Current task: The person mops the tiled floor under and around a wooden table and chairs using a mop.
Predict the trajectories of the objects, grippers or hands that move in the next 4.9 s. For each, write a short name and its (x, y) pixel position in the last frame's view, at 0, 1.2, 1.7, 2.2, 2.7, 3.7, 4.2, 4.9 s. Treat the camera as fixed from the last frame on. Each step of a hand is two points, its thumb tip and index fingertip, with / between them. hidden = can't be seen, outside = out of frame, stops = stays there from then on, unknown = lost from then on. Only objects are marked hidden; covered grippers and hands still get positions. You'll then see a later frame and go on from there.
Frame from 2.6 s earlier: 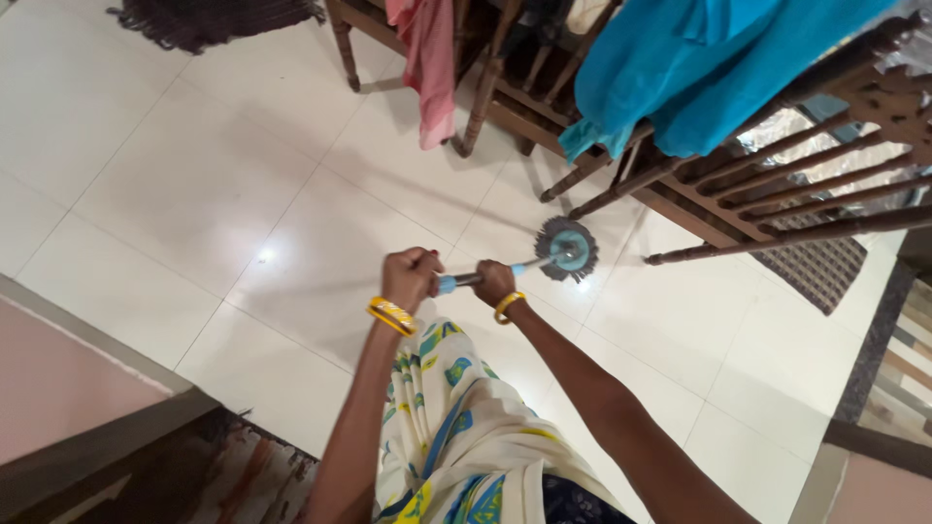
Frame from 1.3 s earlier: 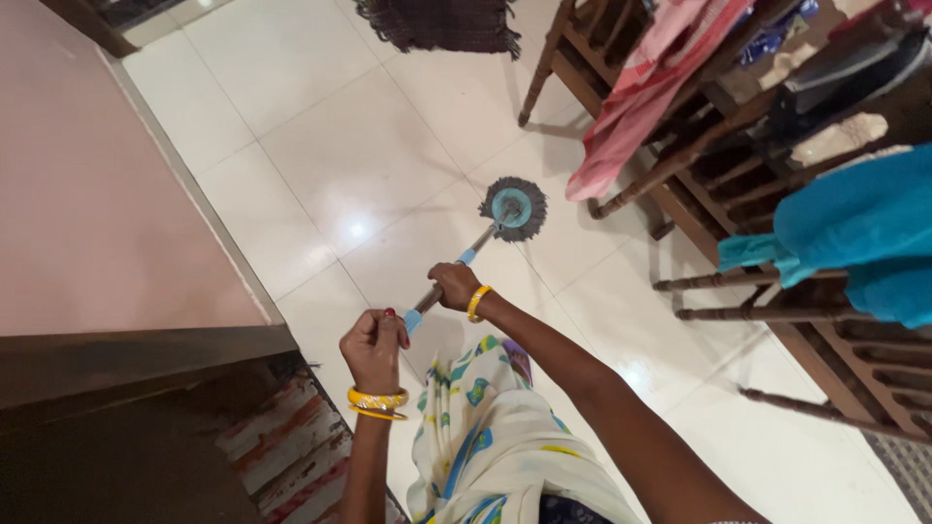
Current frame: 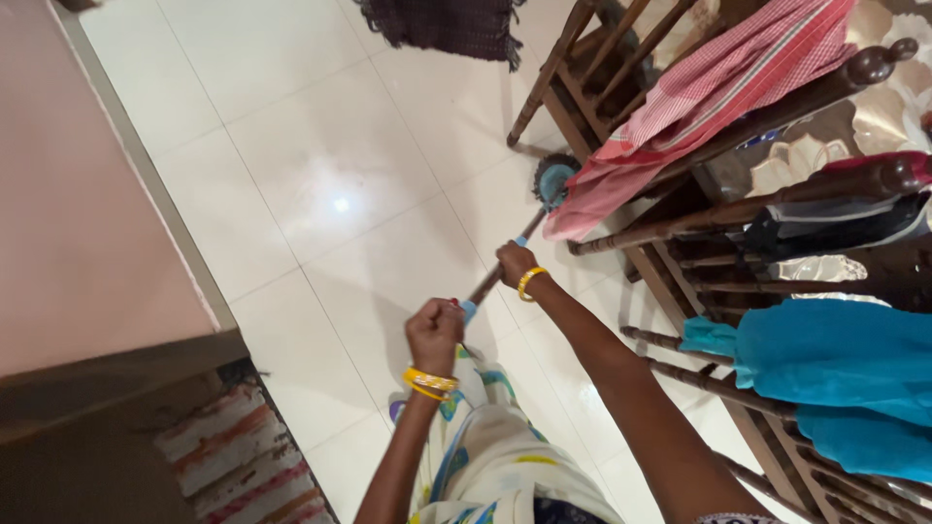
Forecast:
spin mop with round blue and grey head: (552, 186) (418, 207) (279, 191) (137, 304) (215, 489) (243, 523) (273, 332) (457, 247)
left hand: (452, 308)/(460, 312) (318, 302)/(331, 310) (197, 388)/(215, 382) (226, 512)/(234, 493) outside outside (330, 507)/(351, 498) (391, 395)/(411, 397)
right hand: (502, 269)/(502, 265) (391, 258)/(389, 249) (313, 287)/(313, 285) (280, 363)/(271, 362) (345, 494)/(337, 498) outside (349, 393)/(344, 395) (433, 326)/(432, 324)

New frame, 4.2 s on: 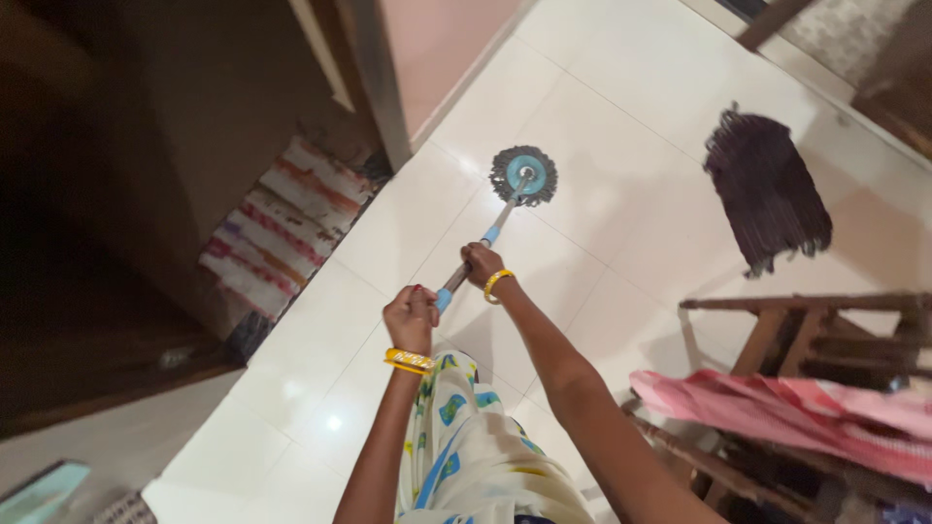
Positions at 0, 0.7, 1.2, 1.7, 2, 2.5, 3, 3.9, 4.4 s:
spin mop with round blue and grey head: (523, 178) (664, 289) (569, 164) (406, 178) (332, 252) (317, 261) (448, 259) (591, 438) (583, 408)
left hand: (421, 286)/(434, 299) (528, 292)/(533, 309) (456, 272)/(467, 276) (302, 355)/(309, 347) (164, 444)/(179, 429) (144, 420)/(165, 416) (332, 377)/(347, 388) (461, 367)/(462, 389) (420, 371)/(427, 395)
right hand: (468, 264)/(467, 260) (559, 306)/(559, 304) (501, 248)/(499, 247) (373, 299)/(369, 291) (292, 358)/(292, 349) (275, 356)/(270, 346) (399, 332)/(399, 329) (481, 381)/(491, 379) (476, 378)/(475, 373)

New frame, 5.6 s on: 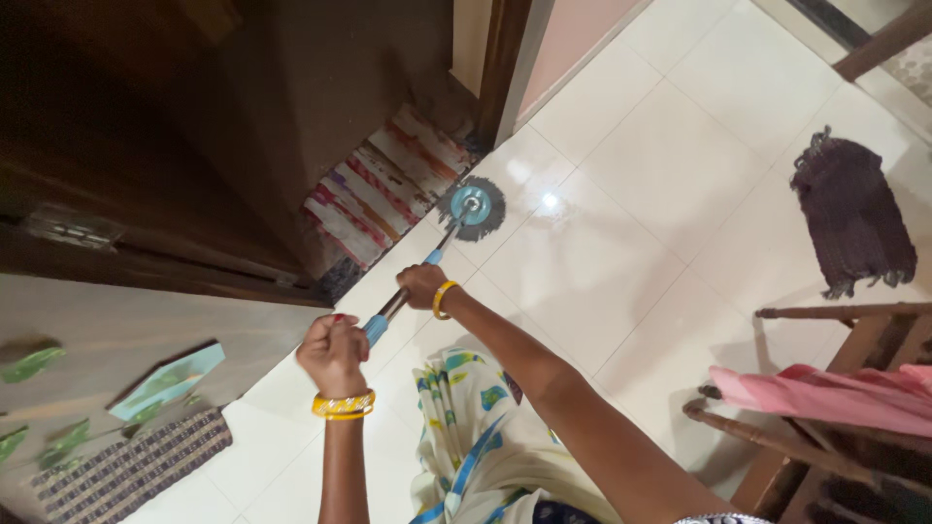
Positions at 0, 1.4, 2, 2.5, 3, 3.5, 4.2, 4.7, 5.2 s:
spin mop with round blue and grey head: (469, 208) (756, 369) (691, 319) (440, 274) (341, 339) (487, 313) (662, 414) (671, 509) (632, 417)
left hand: (340, 319)/(353, 325) (654, 293)/(654, 310) (542, 312)/(550, 329) (288, 444)/(305, 452) outside (341, 408)/(346, 421) (537, 430)/(532, 446) (591, 443)/(585, 461) (504, 450)/(502, 472)
right hand: (412, 293)/(410, 288) (629, 330)/(629, 331) (560, 331)/(560, 331) (383, 372)/(383, 369) (278, 429)/(279, 423) (417, 371)/(417, 365) (556, 406)/(555, 402) (568, 425)/(566, 426) (521, 408)/(523, 405)

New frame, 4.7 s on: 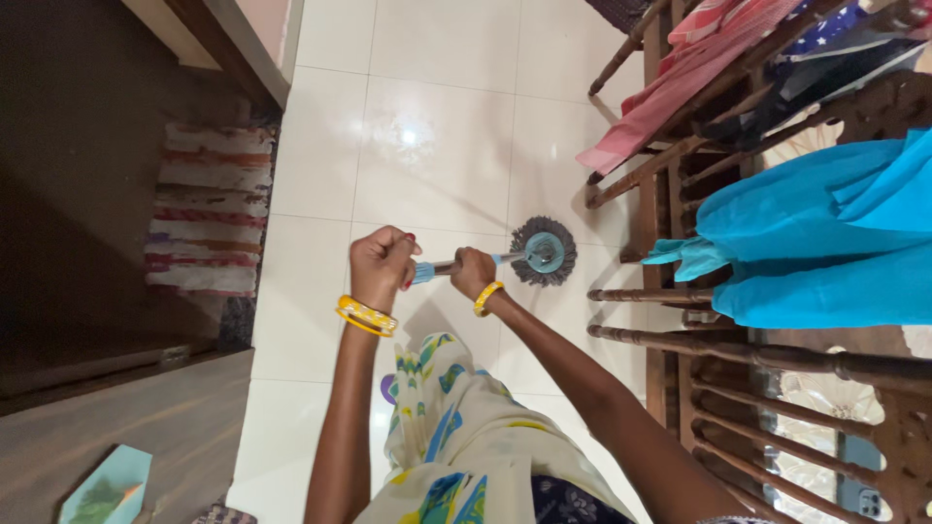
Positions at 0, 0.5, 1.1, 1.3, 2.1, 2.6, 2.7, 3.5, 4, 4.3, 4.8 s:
spin mop with round blue and grey head: (542, 252) (467, 208) (315, 237) (326, 216) (496, 198) (449, 232) (406, 238) outside outside (230, 488) (373, 302)
left hand: (410, 238)/(414, 254) (348, 298)/(358, 315) (240, 428)/(263, 431) (256, 390)/(272, 395) (416, 286)/(424, 303) (364, 315)/(378, 323) (331, 359)/(347, 364) outside outside outside (311, 481)/(336, 489)
right hand: (455, 264)/(457, 266) (412, 280)/(412, 277) (325, 337)/(322, 335) (333, 315)/(329, 313) (453, 266)/(452, 264) (423, 283)/(423, 281) (396, 302)/(395, 300) outside outside outside (380, 373)/(377, 370)

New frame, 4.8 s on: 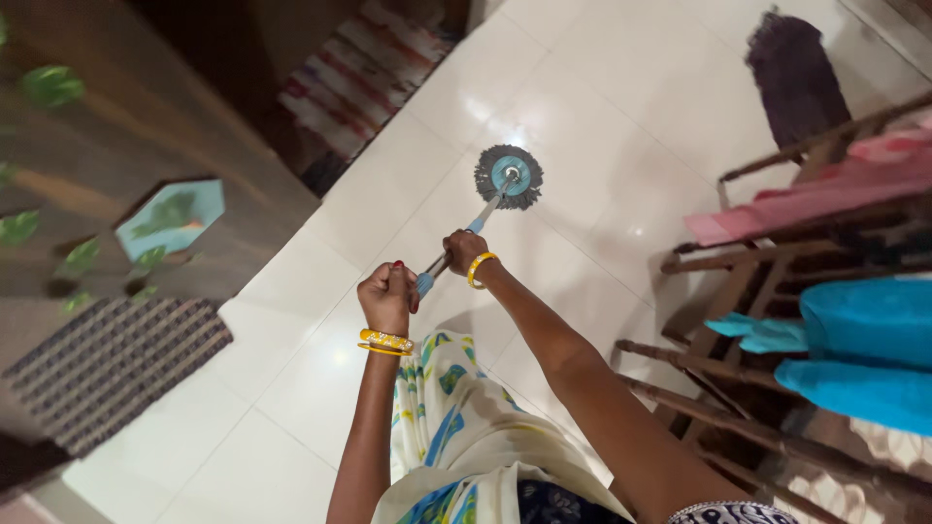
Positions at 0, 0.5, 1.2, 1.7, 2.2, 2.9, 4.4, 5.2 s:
spin mop with round blue and grey head: (508, 178) (621, 214) (610, 320) (551, 430) (561, 326) (419, 236) (583, 352) (407, 204)
left hand: (399, 262)/(413, 281) (524, 259)/(526, 279) (502, 298)/(492, 316) (492, 314)/(476, 329) (423, 297)/(418, 316) (204, 363)/(223, 378) (456, 291)/(452, 309) (262, 386)/(278, 392)
right hand: (451, 255)/(450, 252) (540, 265)/(538, 262) (515, 314)/(518, 309) (483, 344)/(483, 348) (459, 308)/(461, 308) (329, 319)/(332, 314) (479, 317)/(484, 319) (359, 318)/(357, 314)

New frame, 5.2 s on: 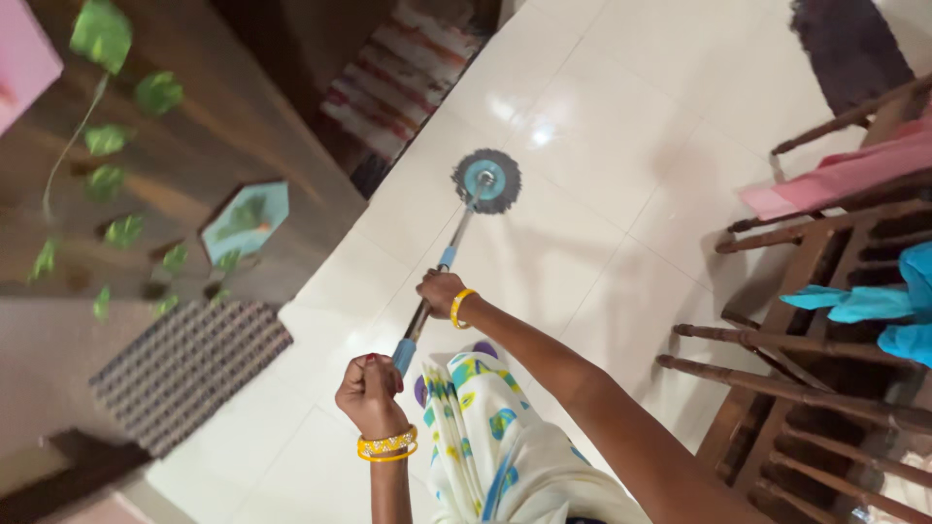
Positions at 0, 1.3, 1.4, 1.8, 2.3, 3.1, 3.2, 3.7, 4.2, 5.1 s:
spin mop with round blue and grey head: (484, 182) (301, 453) (339, 417) (467, 317) (612, 335) (459, 361) (416, 373) (382, 336) (516, 256) (644, 375)
left hand: (371, 357)/(387, 364) outside outside (384, 489)/(402, 500) (492, 423)/(501, 446) outside outside outside (475, 413)/(487, 422) (506, 400)/(513, 418)
right hand: (432, 302)/(430, 299) (310, 523)/(310, 521) (339, 489)/(335, 487) (438, 393)/(439, 388) (522, 373)/(524, 368) (415, 432)/(417, 430) (393, 448)/(394, 445) (380, 423)/(380, 420) (497, 340)/(495, 339) (540, 378)/(540, 376)

